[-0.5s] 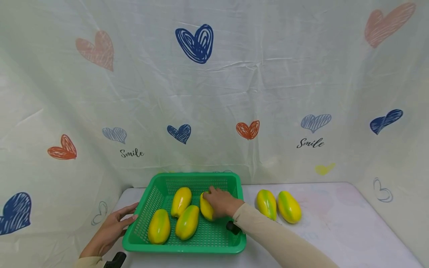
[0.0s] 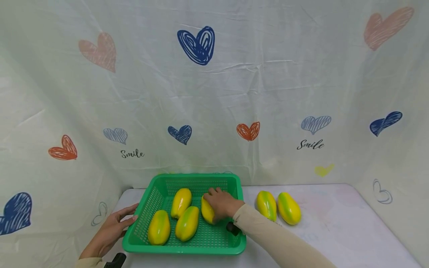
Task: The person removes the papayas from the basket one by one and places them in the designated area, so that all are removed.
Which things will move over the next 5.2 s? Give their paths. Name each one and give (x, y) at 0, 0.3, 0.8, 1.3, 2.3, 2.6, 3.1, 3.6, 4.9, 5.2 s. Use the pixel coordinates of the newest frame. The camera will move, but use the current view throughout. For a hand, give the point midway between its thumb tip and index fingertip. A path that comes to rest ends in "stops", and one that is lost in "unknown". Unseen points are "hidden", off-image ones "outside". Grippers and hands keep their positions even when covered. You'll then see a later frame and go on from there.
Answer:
yellow-green papaya: (210, 208) (213, 212) (215, 210) (214, 213) (218, 204) (223, 204) (237, 202) (256, 202) (302, 207) (309, 206)
right hand: (205, 214) (206, 217) (208, 218) (209, 218) (213, 211) (217, 210) (230, 208) (250, 208) (298, 213) (305, 212)

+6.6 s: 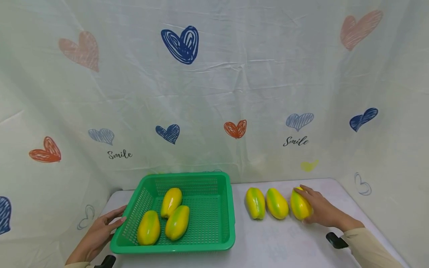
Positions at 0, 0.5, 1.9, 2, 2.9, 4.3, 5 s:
right hand: (298, 208) (295, 208) (296, 205) (296, 204) (276, 200) (217, 208) (196, 212)

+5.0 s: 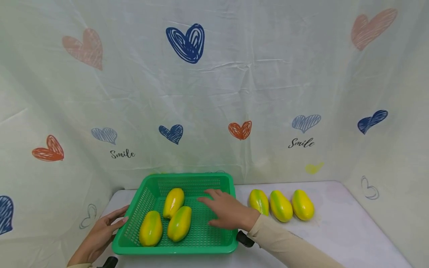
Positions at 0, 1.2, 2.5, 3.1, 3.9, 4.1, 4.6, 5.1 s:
yellow-green papaya: (180, 223) (179, 225) (186, 229) (190, 220) (215, 207) (224, 208) (256, 209) (269, 225)
right hand: (199, 214) (178, 225) (178, 234) (183, 224) (208, 215) (217, 217) (250, 217) (262, 232)

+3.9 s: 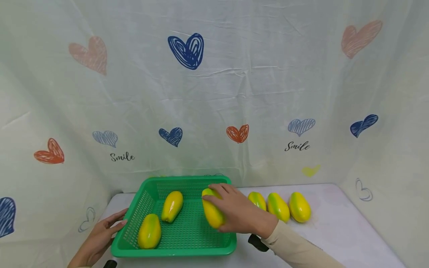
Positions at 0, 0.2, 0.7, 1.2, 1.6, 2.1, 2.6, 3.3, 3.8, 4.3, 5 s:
yellow-green papaya: (213, 208) (222, 209) (251, 210) (264, 226) (264, 237) (265, 243) (264, 244) (262, 241) (261, 239) stops
right hand: (207, 216) (216, 217) (247, 217) (259, 232) (260, 243) (260, 249) (258, 250) (256, 246) (255, 245) (255, 246) (248, 230)

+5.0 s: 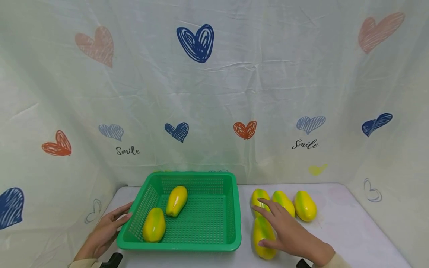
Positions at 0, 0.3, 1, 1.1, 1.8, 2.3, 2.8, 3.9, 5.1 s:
right hand: (254, 228) (247, 221) (231, 214) (228, 213) (210, 211) (193, 212) (180, 207) (171, 203) (168, 211)

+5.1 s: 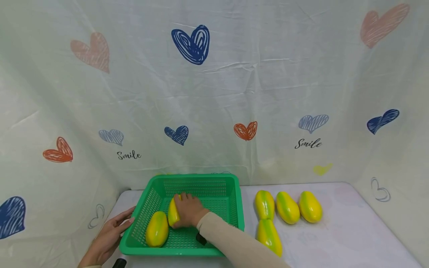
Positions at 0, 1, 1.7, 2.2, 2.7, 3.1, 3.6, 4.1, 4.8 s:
yellow-green papaya: (176, 211) (185, 216) (200, 212) (222, 211) (254, 210) (276, 216) (293, 225) (297, 237) (295, 242)
right hand: (170, 215) (178, 221) (193, 214) (216, 213) (250, 213) (272, 218) (292, 230) (295, 240) (291, 247)

